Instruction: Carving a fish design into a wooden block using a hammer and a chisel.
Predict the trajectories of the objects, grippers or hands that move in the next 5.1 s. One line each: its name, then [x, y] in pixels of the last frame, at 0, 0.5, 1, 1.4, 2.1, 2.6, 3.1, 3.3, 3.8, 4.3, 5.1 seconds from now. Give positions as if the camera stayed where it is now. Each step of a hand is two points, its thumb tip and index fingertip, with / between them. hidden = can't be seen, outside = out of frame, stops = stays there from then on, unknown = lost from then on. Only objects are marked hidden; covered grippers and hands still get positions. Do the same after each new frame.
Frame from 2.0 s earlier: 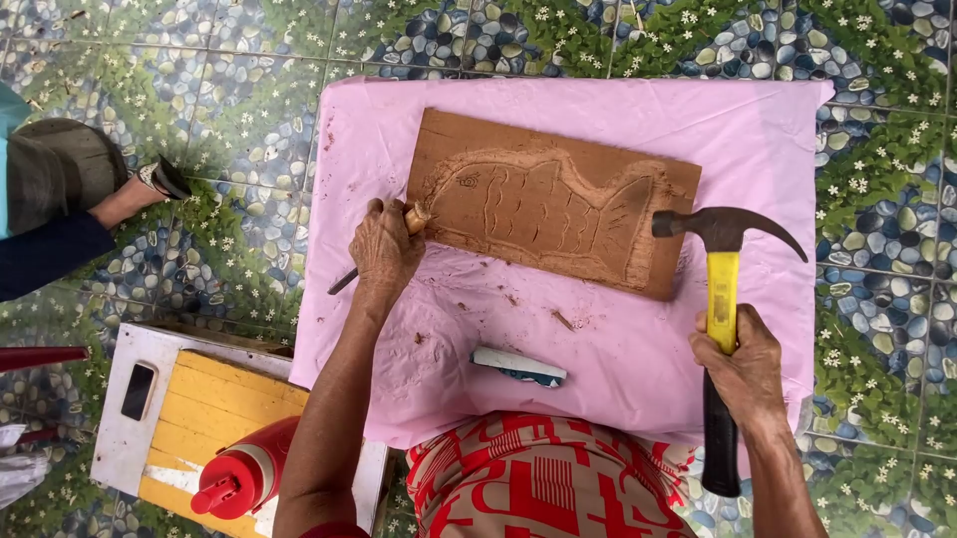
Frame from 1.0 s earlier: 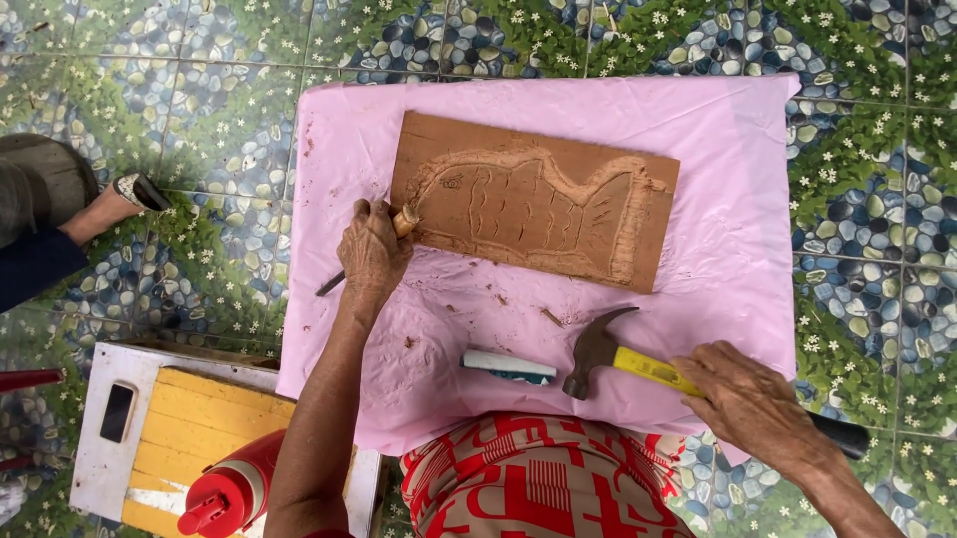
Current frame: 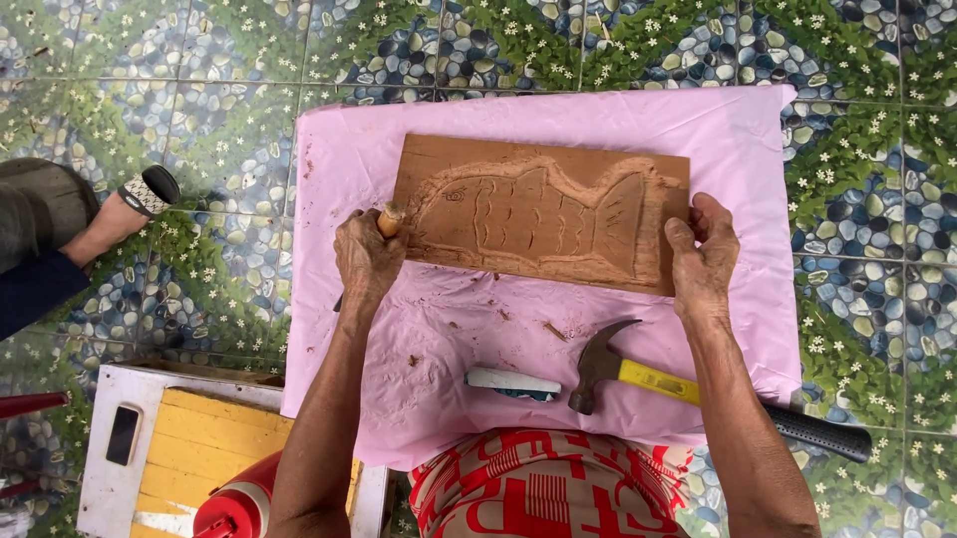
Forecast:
claw hammer with yellow and black handle: [682, 390] [682, 390] [682, 390] [682, 390] [682, 390] [690, 394] [688, 391] [690, 390] [746, 434] [793, 409] [775, 412]
wooden-handled chisel: [372, 251] [449, 260] [468, 266] [452, 255] [488, 284] [643, 330] [631, 305] [621, 303] [619, 299] stops
wooden block with fish carving: [541, 214] [627, 223] [635, 229] stops
left hand: [398, 233]/[387, 231] [472, 244]/[468, 244] [492, 264]/[485, 253] [481, 256]/[475, 244] [532, 264]/[526, 259] [702, 358]/[684, 318] [677, 324]/[679, 292] [663, 324]/[665, 296] [680, 294]/[671, 284] [673, 291]/[650, 292] [670, 306]/[648, 290]
right hand: [674, 223]/[701, 198] [774, 246]/[795, 215] [772, 254]/[776, 230] [585, 327]/[580, 323] [651, 370]/[653, 337] [681, 400]/[696, 372] [678, 398]/[692, 371] [680, 398]/[695, 373] [751, 463]/[763, 430] [745, 424]/[768, 405] [742, 425]/[758, 406]

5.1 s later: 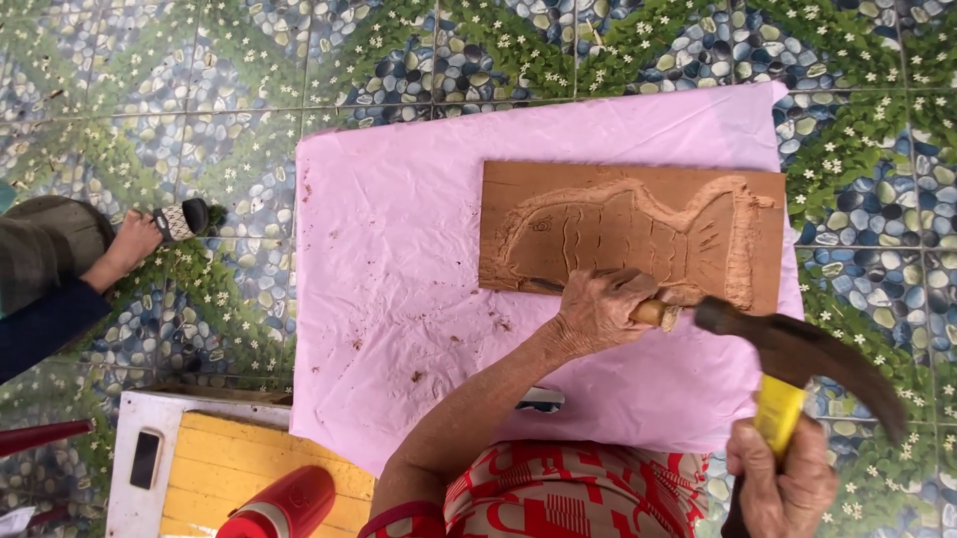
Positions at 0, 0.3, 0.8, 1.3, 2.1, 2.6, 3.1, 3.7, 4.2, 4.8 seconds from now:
claw hammer with yellow and black handle: [776, 412] [748, 403] [761, 405] [782, 412] [779, 396] [799, 395] [709, 386] [668, 358] [672, 333] [670, 334]
wooden-handled chisel: [610, 303] [602, 297] [605, 293] [603, 287] [596, 289] [609, 301] [479, 297] [477, 294] [473, 294] [458, 319]
left hand: [666, 309]/[643, 293] [654, 301]/[639, 286] [636, 285]/[643, 280] [661, 269]/[639, 278] [663, 318]/[638, 269] [673, 298]/[648, 293] [527, 270]/[508, 262] [516, 279]/[503, 271] [503, 283]/[501, 275] [483, 327]/[505, 277]
right hand: [744, 428]/[760, 407] [730, 423]/[743, 407] [734, 414]/[747, 390] [745, 416]/[759, 390] [735, 404]/[743, 380] [759, 402]/[768, 382] [695, 406]/[692, 390] [659, 378]/[657, 372] [658, 336]/[651, 338] [658, 334]/[646, 336]

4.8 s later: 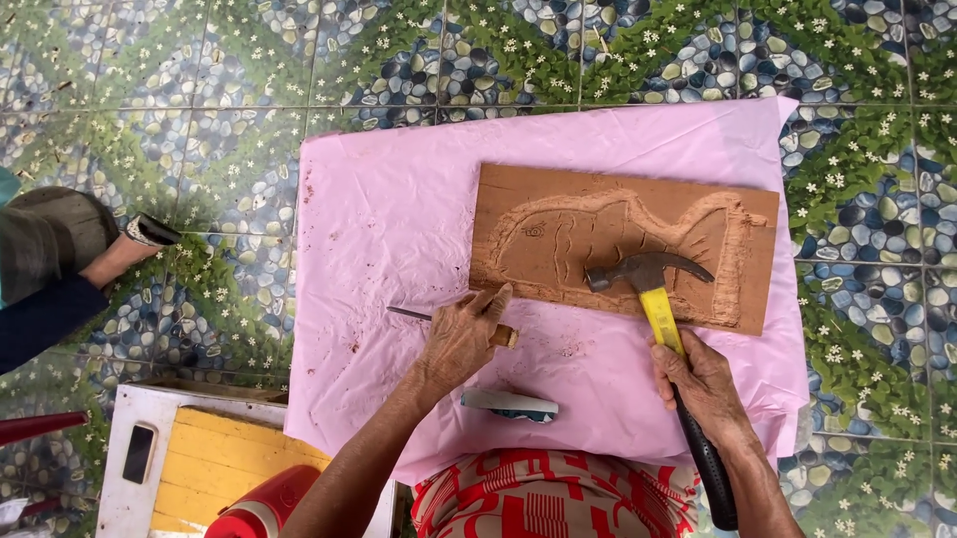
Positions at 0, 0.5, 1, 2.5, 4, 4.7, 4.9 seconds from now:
wooden-handled chisel: [459, 324] [470, 323] [464, 324] [470, 287] [540, 242] [558, 259] [584, 281]
left hand: [484, 333]/[507, 283] [497, 334]/[506, 289] [494, 339]/[507, 280] [499, 307]/[517, 279] [595, 221]/[568, 244] [609, 246]/[576, 271] [634, 267]/[607, 279]
right hand: [660, 346]/[647, 347] [653, 341]/[649, 352] [652, 341]/[649, 355] [649, 343]/[647, 356] [648, 345]/[651, 369] stops

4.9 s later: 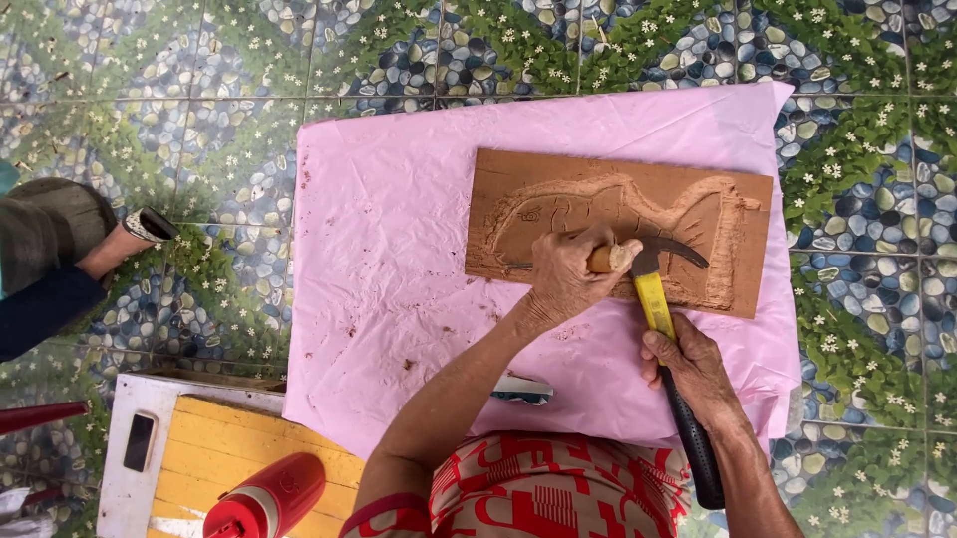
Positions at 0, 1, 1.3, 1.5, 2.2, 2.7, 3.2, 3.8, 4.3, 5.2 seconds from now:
claw hammer with yellow and black handle: [659, 326] [789, 375] [728, 355] [834, 389] [720, 353] [712, 358] [713, 358] [716, 356] [703, 340] [844, 431]
left hand: [629, 247]/[603, 259] [631, 249]/[612, 265] [634, 260]/[614, 266] [630, 246]/[612, 270] [638, 258]/[608, 269] [573, 262]/[568, 269] [615, 252]/[614, 261] [620, 265]/[618, 247] [598, 247]/[599, 257] [620, 275]/[601, 261]
right hand: [643, 328]/[644, 348] [750, 382]/[745, 375] [702, 370]/[702, 365] [782, 392]/[789, 376] [698, 370]/[697, 370] [692, 373]/[687, 372] [736, 376]/[736, 366] [699, 376]/[696, 367] [688, 358]/[690, 365] [873, 396]/[841, 426]

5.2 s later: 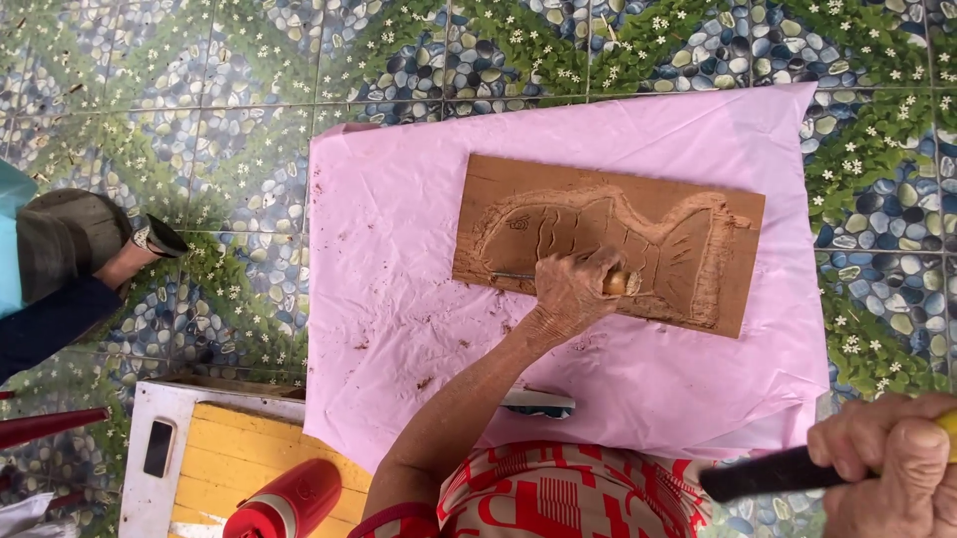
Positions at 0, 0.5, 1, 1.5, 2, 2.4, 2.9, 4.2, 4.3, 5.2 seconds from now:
claw hammer with yellow and black handle: [867, 451] [769, 365] [762, 366] [747, 361] [711, 340] [783, 361] [769, 367] [787, 380] [706, 358] [824, 368]
wooden-handled chisel: [579, 279] [574, 276] [575, 278] [564, 273] [553, 266] [586, 288] [587, 293] [578, 284] [566, 280] [551, 274]
left hand: [631, 285]/[611, 270] [618, 260]/[605, 260] [609, 258]/[603, 265] [605, 256]/[600, 263] [589, 255]/[582, 259] [624, 271]/[614, 278] [620, 280]/[616, 284] [627, 275]/[603, 277] [613, 273]/[599, 275] [602, 263]/[582, 263]
right hand: [898, 417]/[864, 445] [738, 379]/[737, 381] [733, 382]/[731, 378] [724, 382]/[721, 383] [694, 365]/[699, 373] [750, 377]/[748, 375] [741, 384]/[738, 380] [761, 387]/[749, 408] [722, 382]/[718, 389] [781, 379]/[776, 388]

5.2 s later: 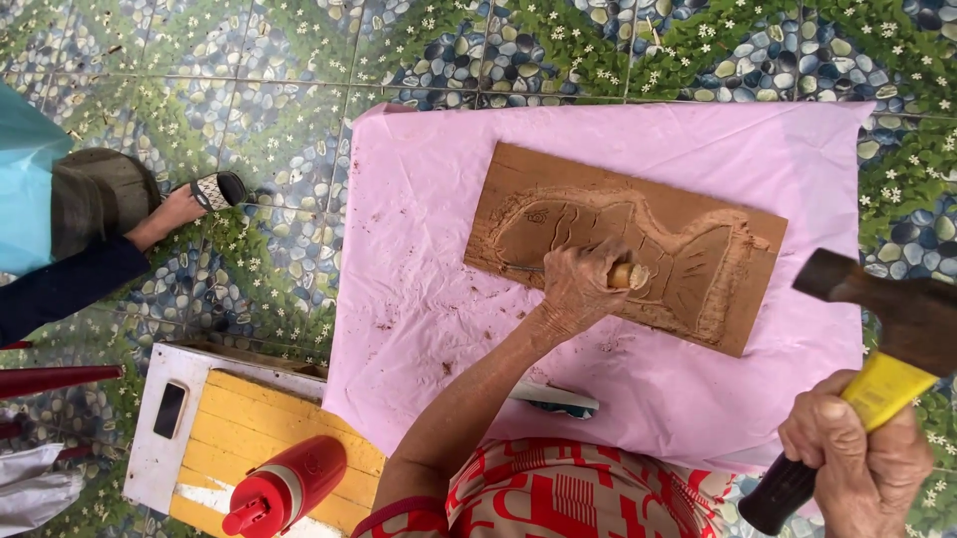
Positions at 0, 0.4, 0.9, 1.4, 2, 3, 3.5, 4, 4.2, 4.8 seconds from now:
claw hammer with yellow and black handle: [875, 393] [816, 382] [801, 384] [793, 386] [789, 396] [683, 387] [673, 391] [682, 399] stops
wooden-handled chisel: [588, 273] [550, 223] [541, 204] [539, 211] [533, 228] [312, 347] [314, 345] [406, 284] [444, 262] [453, 243]
left hand: [643, 267]/[619, 266] [600, 217]/[585, 230] [591, 195]/[560, 220] [592, 201]/[567, 222] [573, 222]/[557, 229] [338, 339]/[329, 346] [340, 341]/[335, 346] [441, 282]/[430, 241] [477, 265]/[467, 232] [486, 235]/[476, 218]
right hand: [827, 400]/[819, 410] [784, 395]/[779, 394] [773, 395]/[771, 393] [765, 397]/[763, 397] [760, 403]/[763, 403] [662, 376]/[674, 366] [649, 377]/[653, 364] [750, 309]/[788, 278] [706, 286]/[758, 240] [747, 252]/[761, 248]

